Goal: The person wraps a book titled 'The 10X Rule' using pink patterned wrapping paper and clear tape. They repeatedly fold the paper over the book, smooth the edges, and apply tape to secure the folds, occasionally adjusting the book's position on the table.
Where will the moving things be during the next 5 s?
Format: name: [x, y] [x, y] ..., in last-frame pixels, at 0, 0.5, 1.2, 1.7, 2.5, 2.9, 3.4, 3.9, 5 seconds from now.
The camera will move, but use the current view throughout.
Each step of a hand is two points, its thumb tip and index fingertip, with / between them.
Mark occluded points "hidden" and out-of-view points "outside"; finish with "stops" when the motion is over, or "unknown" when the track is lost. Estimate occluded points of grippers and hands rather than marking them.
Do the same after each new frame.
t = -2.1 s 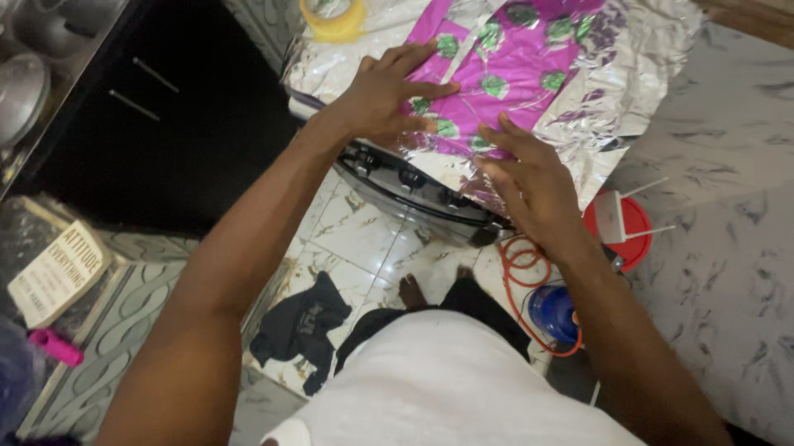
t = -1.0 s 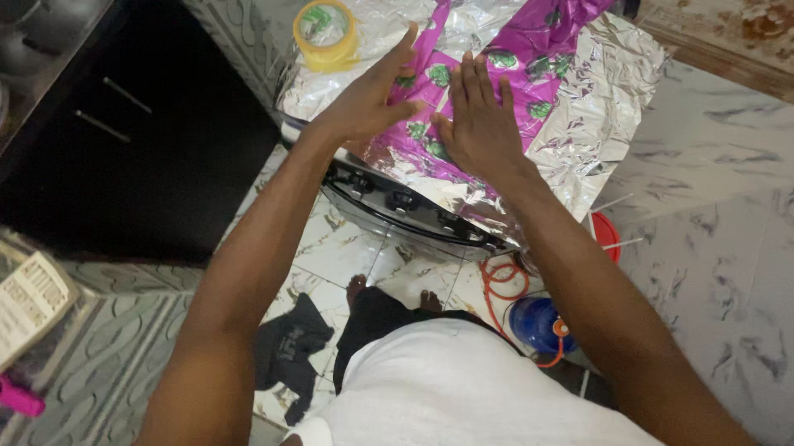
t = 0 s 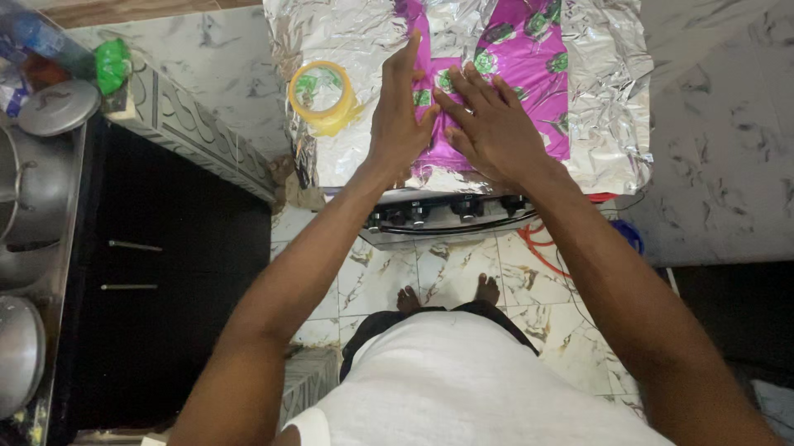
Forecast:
pink patterned wrapping paper with silver backing: [484, 62] [487, 51] [488, 58] [493, 56] [509, 39] [513, 30] [506, 42] [490, 54] [503, 44]
left hand: [435, 110]/[414, 33] [435, 116]/[406, 47] [418, 77]/[386, 44] [457, 81]/[463, 58] [496, 80]/[517, 71] [495, 86]/[507, 76] [503, 99]/[508, 84] [495, 118]/[498, 103] [515, 124]/[513, 98]
right hand: [450, 133]/[438, 92] [448, 130]/[446, 78] [427, 134]/[438, 95] [430, 146]/[436, 104] [451, 153]/[441, 129] [521, 130]/[497, 120] outside outside outside

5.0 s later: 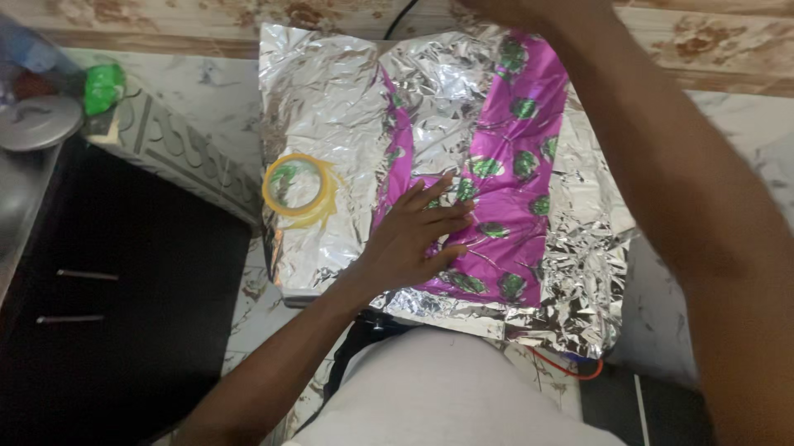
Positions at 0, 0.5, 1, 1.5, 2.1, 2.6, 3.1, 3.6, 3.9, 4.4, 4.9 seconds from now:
left hand: [465, 251]/[468, 222] [464, 257]/[470, 219] [472, 253]/[474, 216] [480, 256]/[482, 219] [433, 200]/[432, 180] [411, 182]/[404, 136] [425, 189]/[403, 138] [403, 238]/[392, 183] [399, 238]/[383, 183] [361, 189]/[402, 178] [386, 191]/[394, 185]
right hand: [488, 1]/[505, 11] [464, 18]/[478, 18] [436, 28]/[421, 8] unknown

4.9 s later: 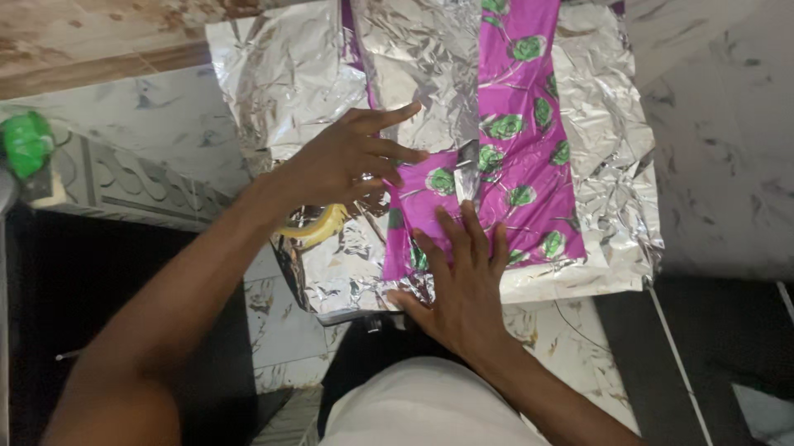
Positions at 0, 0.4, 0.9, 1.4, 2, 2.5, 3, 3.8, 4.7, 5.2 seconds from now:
pink patterned wrapping paper with silver backing: [474, 130] [455, 138] [395, 178] [395, 195] [372, 191] [356, 196] [359, 190] [368, 161] [568, 203] [633, 274]
The 10X Rule book: hidden hidden hidden hidden hidden hidden hidden hidden [475, 199] [516, 209]
left hand: [387, 195]/[395, 186] [386, 194]/[398, 187] [375, 196]/[385, 182] [379, 208]/[378, 188] [351, 224]/[359, 206] [345, 234]/[352, 208] [328, 220]/[338, 204] [395, 212]/[430, 154] [434, 331]/[503, 268] [439, 247]/[515, 204]
right hand: [394, 297]/[421, 230] [387, 271]/[420, 243] [383, 269]/[390, 257] [391, 277]/[400, 279] [375, 289]/[386, 286] [377, 293]/[381, 276] [326, 269]/[332, 247] [318, 283]/[332, 288] [576, 305]/[572, 267] [622, 275]/[706, 259]

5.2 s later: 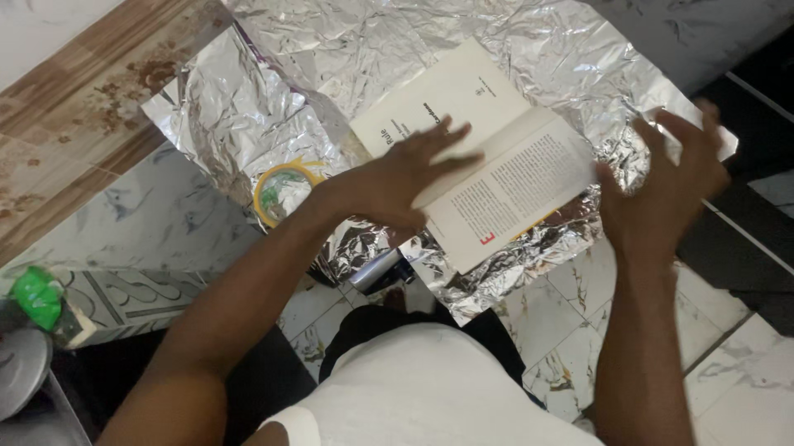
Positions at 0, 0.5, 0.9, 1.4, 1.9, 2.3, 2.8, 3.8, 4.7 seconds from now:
pink patterned wrapping paper with silver backing: [558, 99] [558, 99] [558, 99] [558, 99] [558, 99] [558, 99] [558, 99] [305, 162] [382, 37]
The 10X Rule book: [471, 155] [442, 142] [444, 132] [436, 133] [490, 74] [547, 83] [594, 48] [603, 58] [566, 144]
left hand: [419, 216]/[469, 151] [414, 214]/[419, 187] [422, 204]/[385, 152] [442, 210]/[421, 156] [411, 130]/[389, 109] [477, 162]/[458, 139] [366, 155]/[316, 137] [467, 32]/outside [488, 72]/[494, 43]
right hand: [591, 174]/[652, 126] [596, 98]/[573, 72] [513, 149]/[523, 85] [508, 139]/[507, 104] [554, 68]/[549, 43] [610, 32]/[617, 24] [623, 68]/[616, 32] [629, 82]/[632, 39] [580, 134]/[575, 99]

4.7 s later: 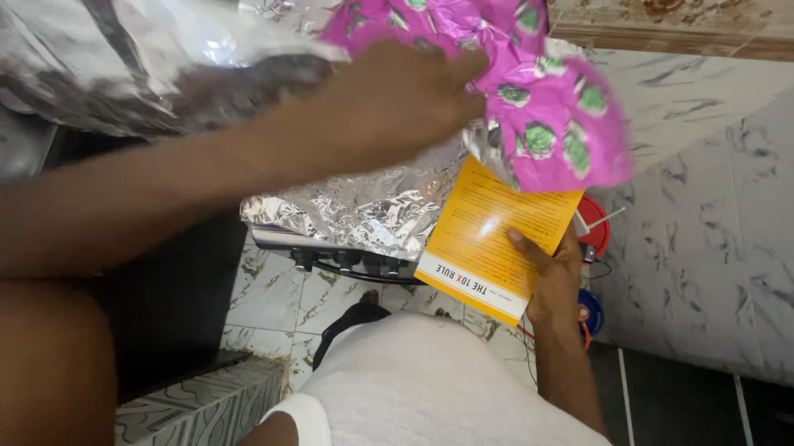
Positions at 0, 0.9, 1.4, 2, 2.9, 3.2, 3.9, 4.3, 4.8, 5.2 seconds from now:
pink patterned wrapping paper with silver backing: [409, 37] hidden hidden [435, 67] [430, 86] [412, 90] [394, 122] [397, 104] [390, 189] [390, 189]
The 10X Rule book: [499, 235] [497, 237] [494, 252] [560, 194] [498, 202] [479, 210] [467, 72] [447, 164] [426, 168] [399, 121]
right hand: [512, 236]/[533, 205] [509, 265]/[528, 228] [505, 280]/[528, 248] [561, 240]/[595, 199] [531, 220]/[545, 206] [523, 231]/[537, 216] [517, 101]/[504, 83] [440, 190]/[443, 183] [493, 132]/[487, 98] [461, 154]/[472, 135]

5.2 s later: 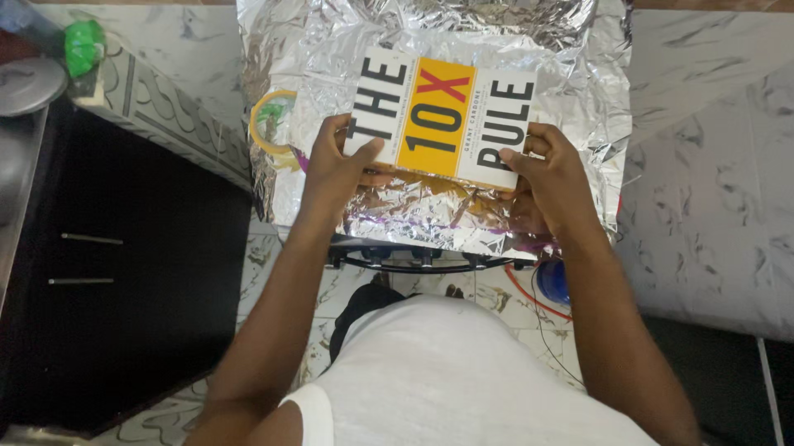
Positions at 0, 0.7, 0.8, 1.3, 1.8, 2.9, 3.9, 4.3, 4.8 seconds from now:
pink patterned wrapping paper with silver backing: [453, 198] [453, 198] [453, 198] [453, 198] [430, 198] [445, 89] [439, 183] [444, 173] [452, 162]
The 10X Rule book: [440, 120] [438, 135] [439, 131] [435, 133] [435, 133] [446, 151] [450, 120] [449, 111] [448, 102]
left hand: [379, 141]/[360, 120] [378, 173]/[351, 142] [377, 171]/[350, 134] [363, 197]/[347, 137] [294, 176]/[279, 143] [398, 239]/[399, 217] [403, 225]/[410, 223] [402, 224]/[410, 225] [405, 203]/[410, 194]
right hand: [507, 154]/[515, 131] [506, 167]/[526, 132] [507, 164]/[527, 128] [513, 194]/[549, 142] [563, 197]/[596, 164] [460, 219]/[459, 146] [458, 192]/[440, 88] [460, 172]/[448, 81] [481, 218]/[462, 134]

